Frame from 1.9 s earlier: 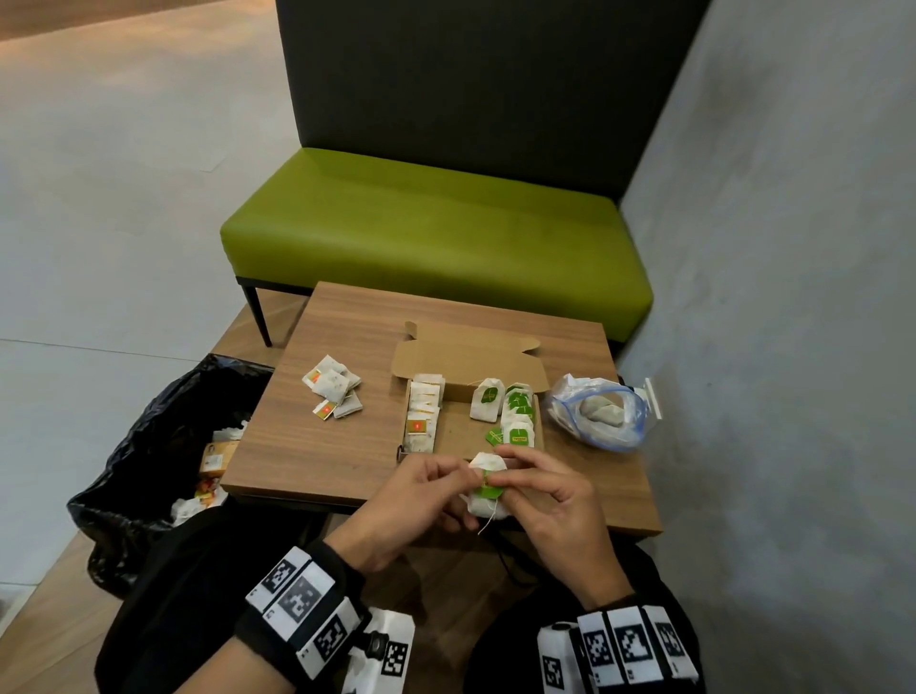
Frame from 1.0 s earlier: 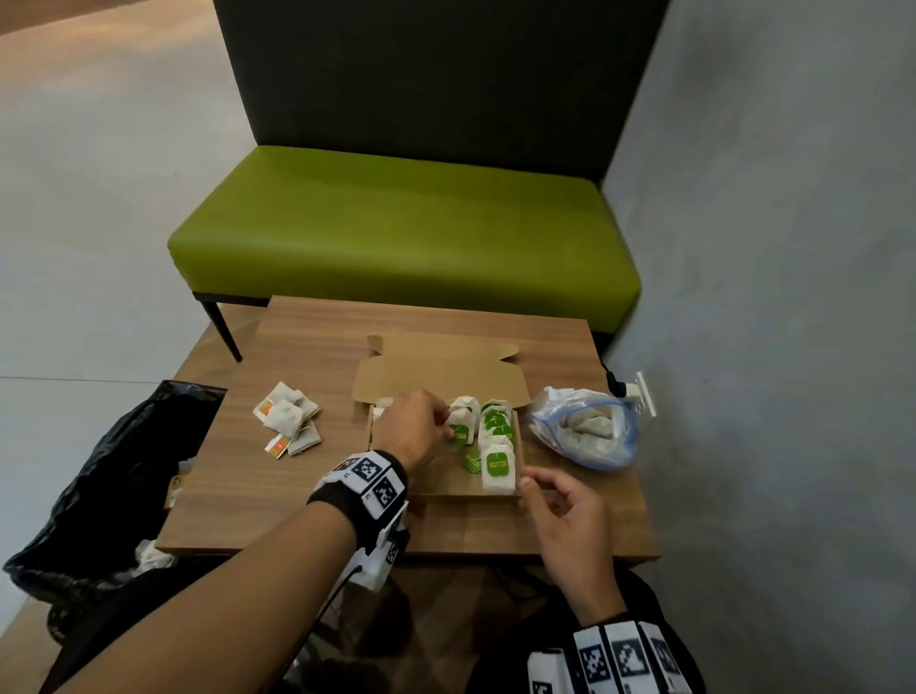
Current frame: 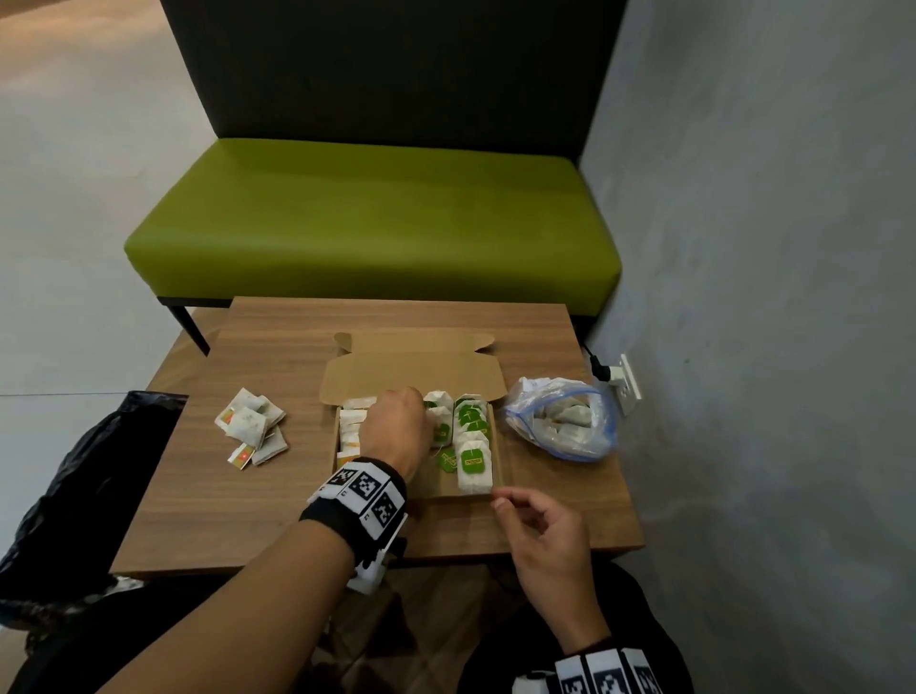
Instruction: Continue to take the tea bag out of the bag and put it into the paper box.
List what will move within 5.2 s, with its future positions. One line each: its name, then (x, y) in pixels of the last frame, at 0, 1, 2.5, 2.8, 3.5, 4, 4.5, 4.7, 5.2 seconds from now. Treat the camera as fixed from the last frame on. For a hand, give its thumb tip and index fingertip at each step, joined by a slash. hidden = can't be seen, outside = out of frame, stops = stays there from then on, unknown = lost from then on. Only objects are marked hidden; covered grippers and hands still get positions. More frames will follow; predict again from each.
orange-tag tea bag: (246, 425) (246, 421) (350, 504) (322, 525) (292, 519) (311, 543) (337, 546) (336, 551) (357, 394)
left hand: (425, 413)/(412, 416) (228, 412)/(233, 385) (350, 505)/(352, 462) (331, 505)/(348, 503) (305, 496)/(310, 482) (334, 518)/(341, 502) (343, 543)/(361, 519) (353, 539)/(365, 518) (370, 392)/(365, 394)
right hand: (498, 502)/(490, 494) (448, 506)/(439, 503) (360, 524)/(360, 506) (345, 593)/(362, 510) (340, 609)/(327, 616) (355, 562)/(363, 544) (354, 550)/(377, 523) (360, 557)/(378, 526) (432, 503)/(432, 508)

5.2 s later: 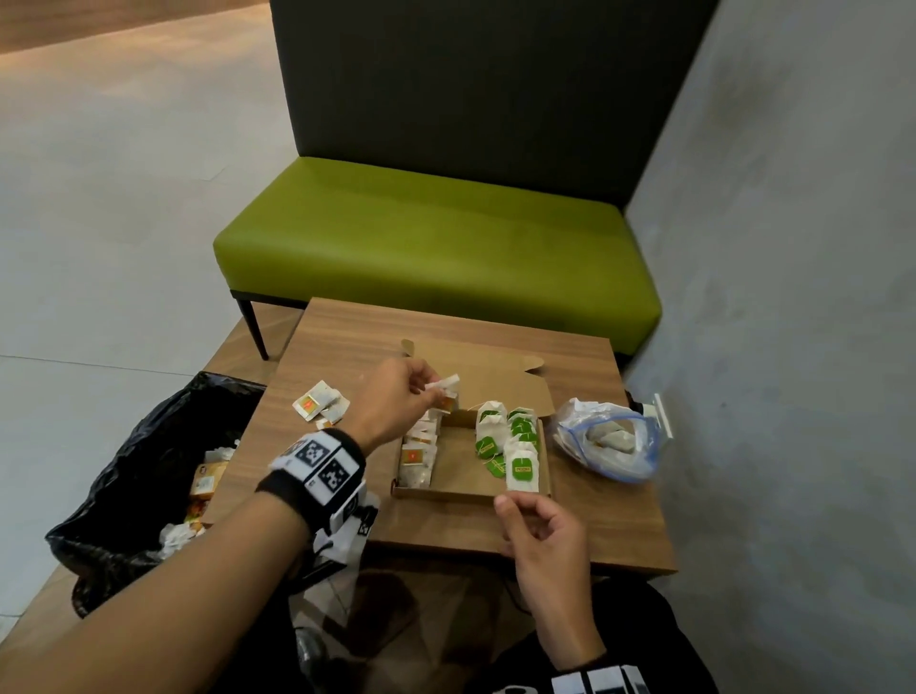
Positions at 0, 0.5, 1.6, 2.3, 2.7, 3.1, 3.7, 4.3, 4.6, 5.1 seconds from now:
orange-tag tea bag: (444, 391) (456, 424) (455, 412) stops
orange-tag tea bag: (315, 399) (315, 399) hidden (330, 392) (413, 461) (432, 445) (454, 436) (451, 432) hidden hidden
orange-tag tea bag: (335, 409) (335, 409) (335, 409) (335, 409) (335, 409) (335, 409) (344, 420) (339, 408) (357, 402) (419, 422)
left hand: (444, 393)/(440, 393) (454, 409)/(450, 412) (342, 411)/(331, 409) (318, 401)/(311, 398) (409, 455)/(415, 441) (427, 444)/(425, 437) (324, 417)/(311, 403) (345, 410)/(342, 415) (356, 408)/(361, 408) (415, 419)/(422, 423)
right hand: (497, 495)/(497, 500) (509, 503)/(504, 507) (489, 495)/(485, 499) (459, 496)/(455, 490) (417, 454)/(416, 436) (439, 447)/(438, 446) (461, 432)/(462, 442) (463, 415)/(464, 437) (411, 418)/(415, 412) (431, 425)/(430, 425)

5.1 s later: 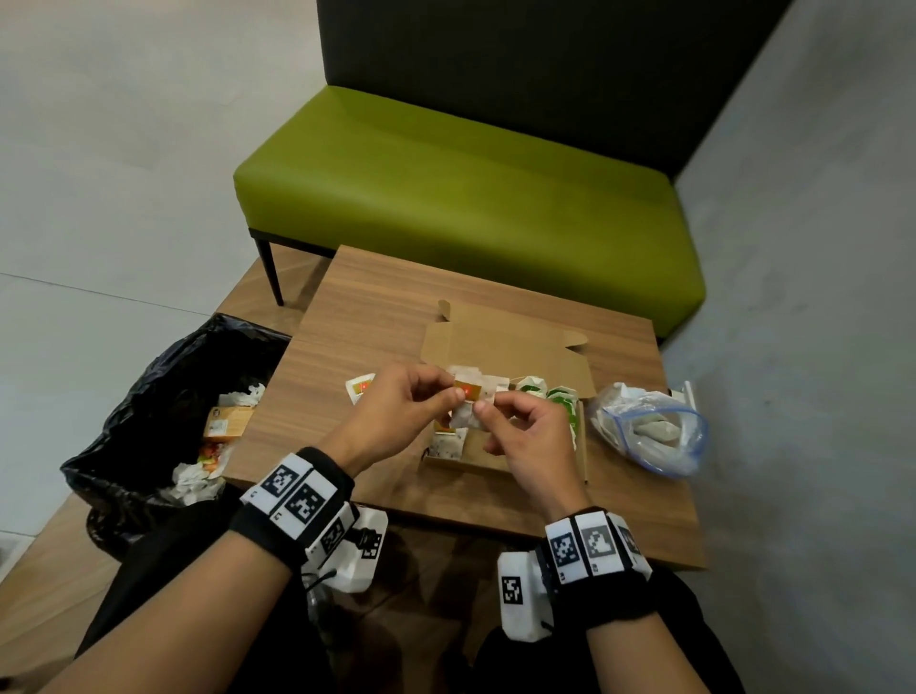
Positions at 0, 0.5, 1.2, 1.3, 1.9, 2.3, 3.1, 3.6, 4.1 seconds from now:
orange-tag tea bag: (467, 398) (497, 404) (484, 414) (484, 414) hidden hidden (492, 405) stops
orange-tag tea bag: (361, 388) (361, 388) (365, 389) (367, 390) (441, 406) (494, 417) (487, 427) stops
clear plastic zip bag: (648, 429) (648, 429) (648, 429) (648, 429) (648, 429) (648, 429) (648, 429) (659, 433) (681, 463)
left hand: (461, 393)/(467, 398) (468, 395)/(468, 388) (372, 399)/(346, 377) (370, 387)/(341, 370) (443, 408)/(433, 379) (483, 416)/(485, 414) (441, 417)/(438, 410) (641, 454)/(657, 440) (693, 446)/(690, 418)
right hand: (477, 401)/(477, 402) (503, 401)/(504, 414) (492, 412)/(495, 425) (493, 411)/(496, 426) (465, 417)/(471, 400) (498, 416)/(496, 421) (515, 410)/(525, 413) (684, 436)/(683, 429) (727, 463)/(717, 442)

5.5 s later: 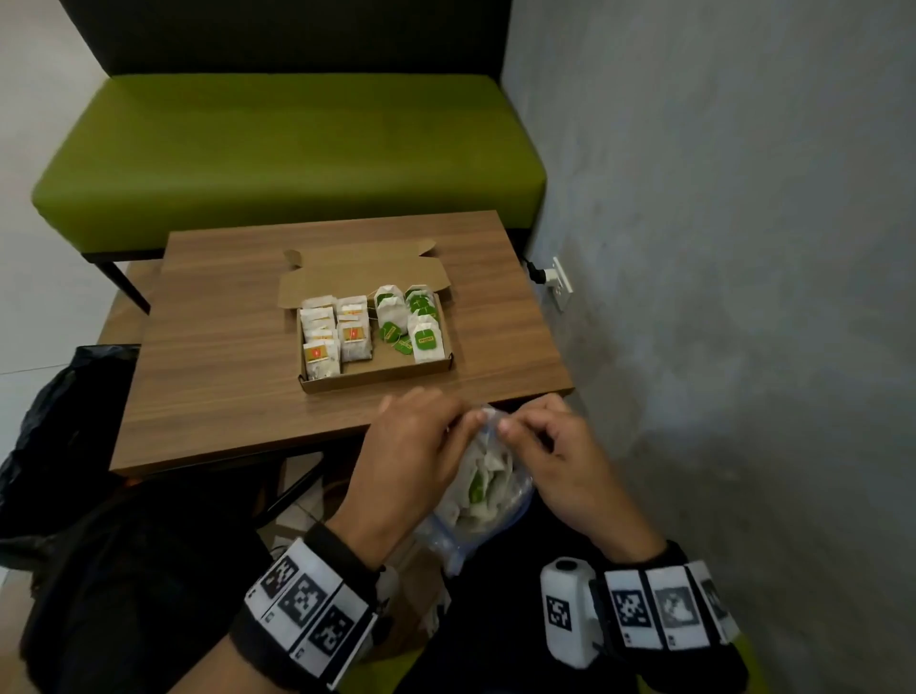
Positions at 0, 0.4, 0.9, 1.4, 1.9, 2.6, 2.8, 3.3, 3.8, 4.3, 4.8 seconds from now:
clear plastic zip bag: (479, 489) (491, 451) (512, 470) (491, 438) (505, 468) (494, 445) (496, 454) (498, 451) (506, 432) (508, 420) (506, 376)
left hand: (481, 413)/(474, 424) (450, 378)/(469, 400) (496, 397)/(493, 413) (432, 368)/(454, 403) (496, 407)/(490, 405) (454, 387)/(482, 418) (461, 391)/(481, 426) (493, 396)/(480, 402) (472, 378)/(471, 413) (464, 393)/(491, 399) (498, 401)/(484, 339)
right hand: (496, 424)/(491, 438) (529, 410)/(518, 424) (522, 407)/(510, 426) (536, 412)/(526, 418) (532, 424)/(515, 429) (511, 418)/(533, 391) (523, 414)/(522, 401) (517, 394)/(520, 431) (544, 391)/(526, 389) (551, 371)/(538, 376) (543, 372)/(538, 331)

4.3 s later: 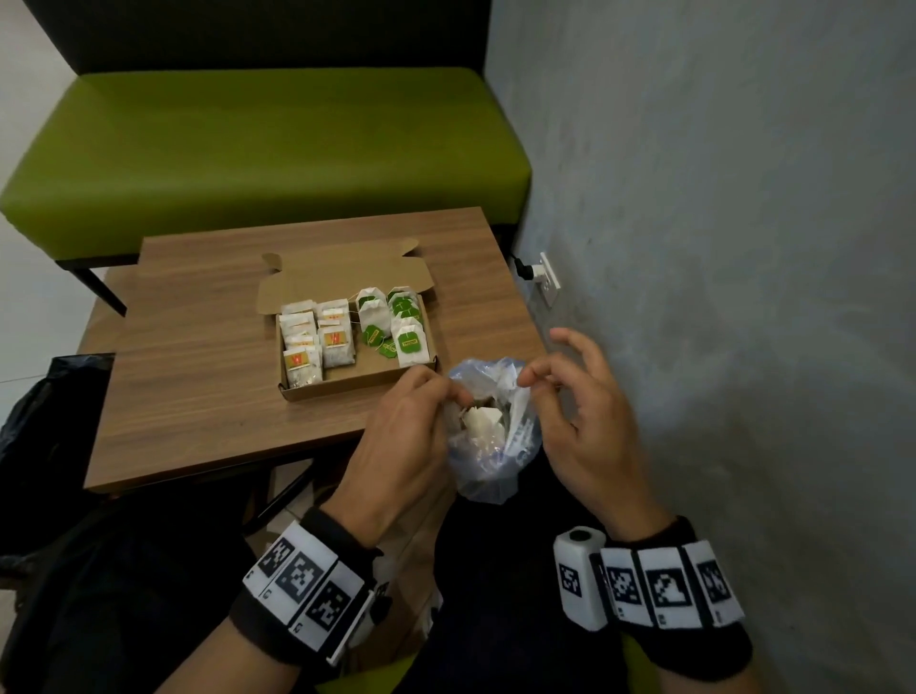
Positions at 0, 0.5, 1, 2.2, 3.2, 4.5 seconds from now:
clear plastic zip bag: (491, 429) (490, 384) (493, 326) (483, 322) (465, 302) (455, 313)
orange-tag tea bag: hidden hidden hidden (520, 284) (516, 239) (373, 337)
left hand: (446, 402)/(474, 407) (481, 408)/(467, 345) (499, 347)/(478, 298) (491, 329)/(461, 302) (509, 309)/(490, 267) (180, 280)/(207, 294)
right hand: (534, 377)/(521, 383) (528, 376)/(522, 334) (485, 333)/(495, 324) (520, 292)/(521, 298) (524, 243)/(519, 249) (385, 344)/(389, 348)

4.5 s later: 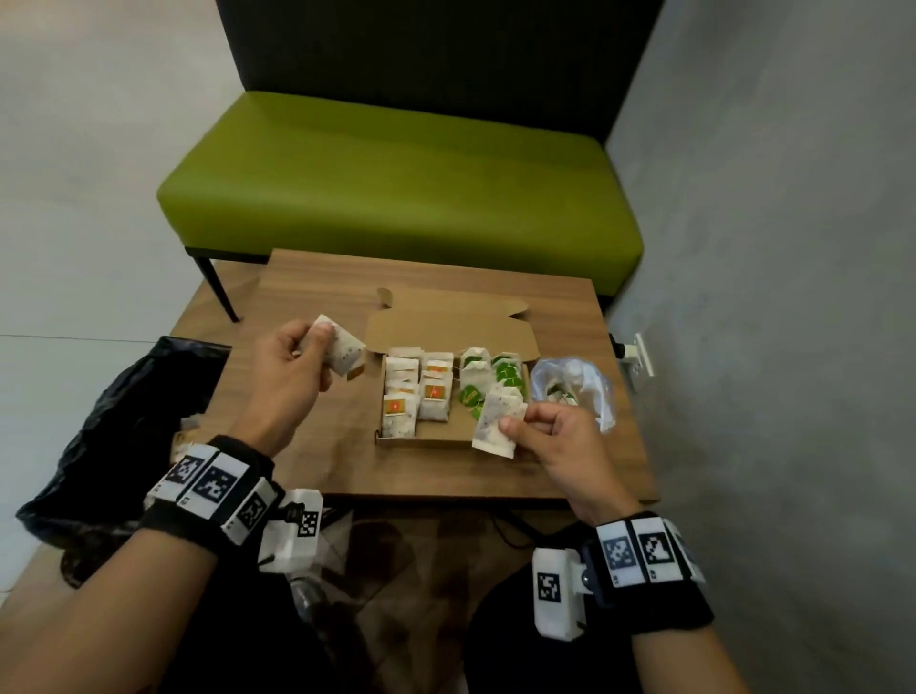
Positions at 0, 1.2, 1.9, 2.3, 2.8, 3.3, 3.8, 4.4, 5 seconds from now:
orange-tag tea bag: (498, 419) (437, 422) (431, 408) stops
orange-tag tea bag: (341, 346) (298, 378) (306, 373) (310, 369) (358, 364) (433, 512) (439, 528) (385, 444) (409, 483)
left hand: (326, 318)/(343, 334) (437, 423)/(439, 414) (314, 380)/(285, 366) (323, 387)/(309, 395) (371, 386)/(383, 371) (436, 492)/(427, 524) (440, 512)/(422, 545) (387, 431)/(409, 441) (415, 455)/(436, 443)
right hand: (502, 423)/(502, 427) (449, 416)/(447, 418) (440, 402)/(445, 398) (452, 381)/(458, 379) (399, 430)/(415, 363) (441, 439)/(439, 434) (465, 452)/(441, 426) (433, 559)/(424, 546) (432, 462)/(436, 446)

